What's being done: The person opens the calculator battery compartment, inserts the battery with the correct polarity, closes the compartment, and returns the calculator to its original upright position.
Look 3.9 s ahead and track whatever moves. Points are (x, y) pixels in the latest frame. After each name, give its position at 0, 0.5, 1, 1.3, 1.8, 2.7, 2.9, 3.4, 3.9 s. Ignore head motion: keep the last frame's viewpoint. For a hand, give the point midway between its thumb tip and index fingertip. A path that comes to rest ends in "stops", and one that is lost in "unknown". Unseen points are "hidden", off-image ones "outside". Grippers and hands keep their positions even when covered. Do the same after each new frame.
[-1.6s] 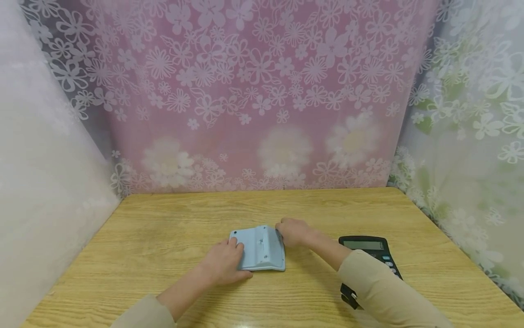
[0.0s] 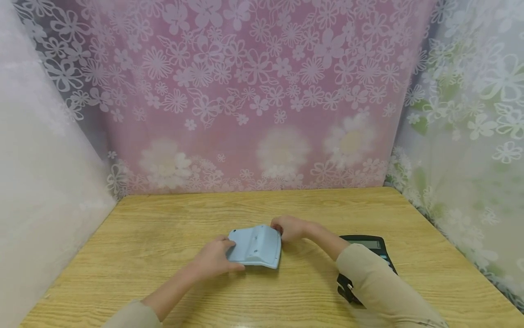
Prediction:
light blue calculator: (255, 247) (258, 236) (278, 214) (285, 209) (299, 197) (331, 191) (337, 192) (343, 201) (344, 209)
left hand: (245, 255) (247, 246) (266, 232) (280, 220) (293, 205) (322, 198) (329, 198) (333, 215) (332, 219)
right hand: (284, 234) (283, 224) (296, 201) (307, 194) (318, 184) (349, 188) (353, 192) (359, 208) (359, 221)

